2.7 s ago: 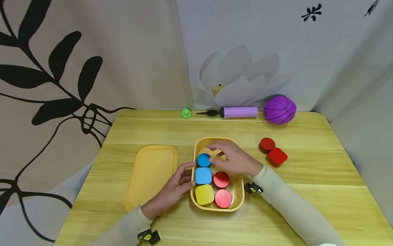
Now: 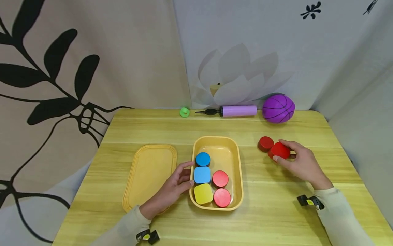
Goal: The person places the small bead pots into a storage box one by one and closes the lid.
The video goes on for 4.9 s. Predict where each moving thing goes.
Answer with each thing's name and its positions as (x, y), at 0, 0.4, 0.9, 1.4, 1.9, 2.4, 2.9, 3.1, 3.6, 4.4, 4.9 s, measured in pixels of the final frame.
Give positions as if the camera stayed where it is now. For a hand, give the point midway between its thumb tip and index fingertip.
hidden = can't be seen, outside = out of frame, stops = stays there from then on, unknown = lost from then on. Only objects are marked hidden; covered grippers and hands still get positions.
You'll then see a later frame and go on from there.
red square bead pot: (279, 152) (270, 147) (244, 147) (226, 151) (219, 160) (218, 163) stops
right hand: (273, 149) (262, 145) (237, 146) (218, 150) (212, 161) (211, 163) (213, 159) (216, 153) (235, 140) (260, 134) (260, 141)

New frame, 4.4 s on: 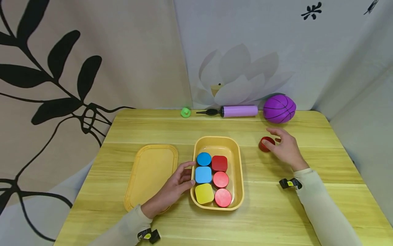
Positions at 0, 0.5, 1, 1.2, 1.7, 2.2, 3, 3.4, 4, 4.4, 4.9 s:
red round bead pot: (266, 144) (267, 144) (266, 143) (263, 140) (246, 136) (224, 140) (210, 145) (206, 147) stops
left hand: (191, 171) (192, 171) (192, 172) (192, 171) (192, 171) (191, 171) (191, 171) (192, 171) (191, 171) (189, 173) (164, 171)
right hand: (261, 135) (261, 141) (260, 141) (257, 138) (241, 135) (219, 140) (206, 146) (206, 148) (208, 146) (209, 151) (189, 164)

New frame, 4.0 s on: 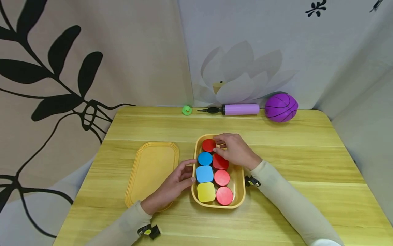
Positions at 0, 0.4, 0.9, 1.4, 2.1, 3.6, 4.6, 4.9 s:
yellow storage box lid: (153, 175) (153, 175) (153, 175) (153, 175) (153, 177) (153, 164) (202, 148) (212, 138)
left hand: (192, 169) (191, 171) (165, 169) (138, 171) (129, 166) (123, 163) (169, 164) (176, 152)
right hand: (209, 145) (210, 149) (190, 162) (162, 171) (164, 173) (177, 159) (226, 134) (241, 137)

